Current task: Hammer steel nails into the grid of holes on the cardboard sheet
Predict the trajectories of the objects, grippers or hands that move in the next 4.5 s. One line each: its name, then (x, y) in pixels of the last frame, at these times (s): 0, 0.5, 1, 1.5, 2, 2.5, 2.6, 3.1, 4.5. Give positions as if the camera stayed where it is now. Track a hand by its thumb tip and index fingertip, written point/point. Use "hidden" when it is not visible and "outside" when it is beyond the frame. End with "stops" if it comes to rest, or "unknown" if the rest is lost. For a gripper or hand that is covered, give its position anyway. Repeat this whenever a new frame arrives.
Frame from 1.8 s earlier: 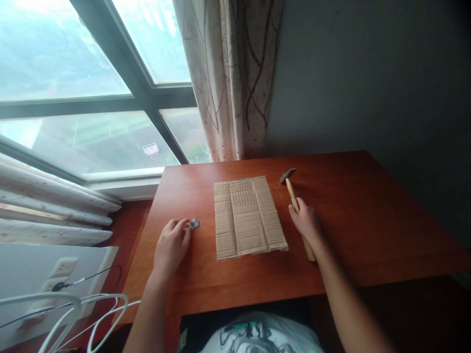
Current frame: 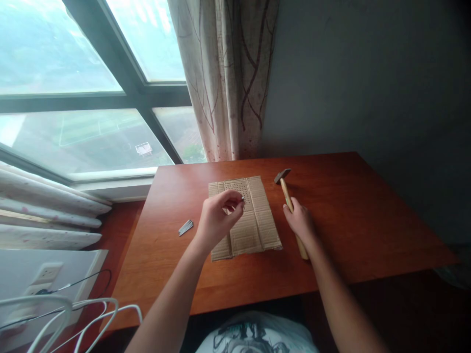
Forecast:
wooden-handled hammer: (289, 204) (290, 204) (290, 204) (290, 204) (290, 203) (290, 204) (290, 204) (291, 203) (281, 210)
steel nail: (242, 200) (248, 200) (249, 201) stops
left hand: (241, 207)/(240, 205) (246, 202)/(247, 203) stops
right hand: (286, 205)/(287, 201) (286, 205)/(286, 204) (286, 205)/(286, 204) (286, 205)/(286, 204) (286, 205)/(286, 204) (286, 205)/(286, 204) (286, 204)/(286, 204) (287, 203)/(287, 209) (289, 222)/(288, 224)

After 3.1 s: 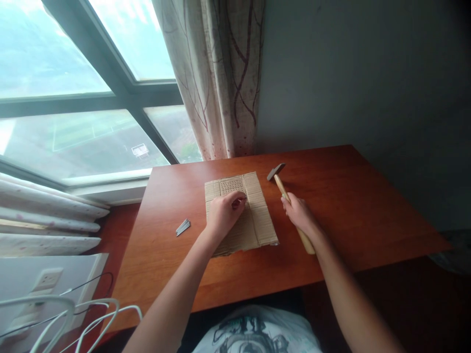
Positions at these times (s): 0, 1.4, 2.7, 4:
wooden-handled hammer: (287, 199) (276, 207) (277, 208) (315, 201)
left hand: (242, 202)/(245, 203) (241, 203)/(245, 203) (241, 220)/(243, 212) (244, 220)/(246, 212)
right hand: (283, 199)/(283, 205) (284, 218)/(283, 220) (284, 221)/(281, 222) (301, 207)/(303, 218)

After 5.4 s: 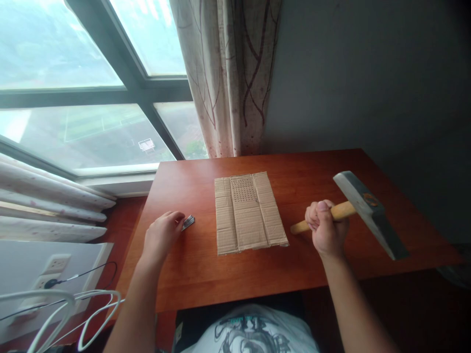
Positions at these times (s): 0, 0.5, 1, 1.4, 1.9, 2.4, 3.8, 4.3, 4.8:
wooden-handled hammer: (340, 212) (341, 212) (340, 212) (340, 212) (343, 212) (342, 211) (342, 212) (338, 211) (309, 197)
steel nail: hidden hidden (187, 217) (201, 202) (251, 195) (251, 196) stops
left hand: (184, 220)/(184, 222) (185, 218)/(186, 221) (187, 219)/(186, 222) (202, 202)/(197, 200) (249, 198)/(249, 199) stops
right hand: (319, 202)/(324, 223) (320, 203)/(325, 224) (318, 204)/(323, 225) (318, 204)/(324, 224) (321, 203)/(325, 224) (320, 204)/(323, 223) (319, 204)/(323, 224) (320, 206)/(319, 222) (300, 199)/(303, 210)

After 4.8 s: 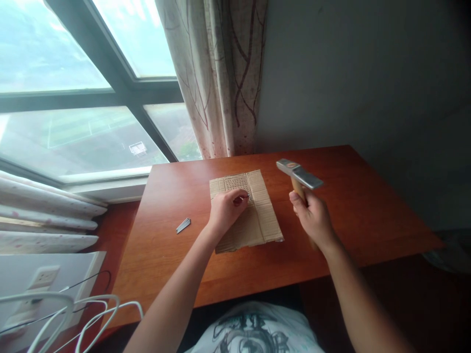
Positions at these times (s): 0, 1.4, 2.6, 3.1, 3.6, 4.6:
wooden-handled hammer: (300, 193) (278, 199) (274, 204) (275, 204) (314, 192) (321, 206)
left hand: (244, 200)/(247, 200) (245, 201)/(248, 201) (239, 211)/(242, 213) (238, 211)/(242, 213) (231, 212)/(237, 209) (183, 222)/(183, 225)
right hand: (292, 196)/(296, 206) (271, 201)/(284, 212) (267, 205)/(276, 214) (268, 205)/(279, 214) (299, 189)/(305, 206) (302, 201)/(305, 216)

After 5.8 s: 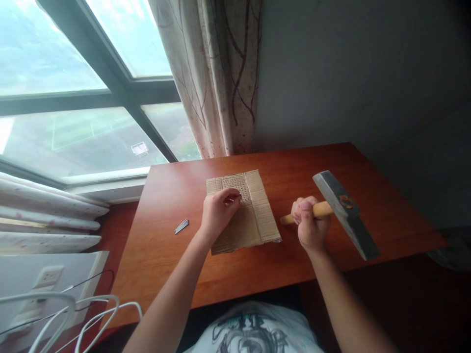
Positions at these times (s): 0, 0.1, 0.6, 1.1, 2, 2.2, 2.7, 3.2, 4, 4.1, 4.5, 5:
wooden-handled hammer: (322, 209) (322, 209) (322, 209) (303, 205) (270, 199) (270, 198) (271, 202) (271, 199) (269, 203) (269, 203) (270, 200) (274, 197)
left hand: (238, 199)/(239, 198) (238, 199)/(240, 199) (238, 200)/(240, 199) (238, 200)/(241, 200) (240, 200)/(243, 201) (240, 200)/(243, 200) (239, 201)/(243, 202) (238, 205)/(240, 200) stops

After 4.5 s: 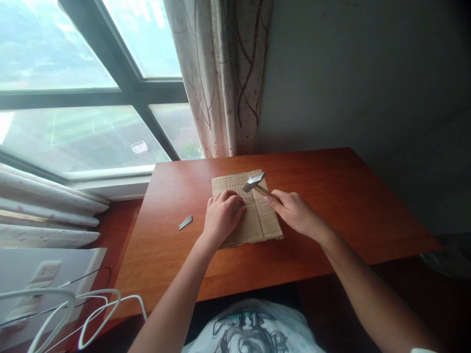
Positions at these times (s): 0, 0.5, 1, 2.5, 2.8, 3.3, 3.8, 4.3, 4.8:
wooden-handled hammer: (273, 198) (278, 195) (313, 193) (328, 198) (328, 194) (330, 198) stops
steel nail: hidden hidden hidden (185, 215) (197, 204) (239, 195) stops
left hand: (242, 207)/(242, 203) (242, 207)/(242, 203) (234, 203)/(235, 198) (186, 216)/(183, 219) (198, 205)/(194, 204) (239, 197)/(237, 197) stops
right hand: (265, 198)/(278, 210) (269, 196)/(282, 206) (299, 189)/(304, 206) (310, 190)/(312, 208) (311, 187)/(313, 206) (313, 189)/(315, 208) stops

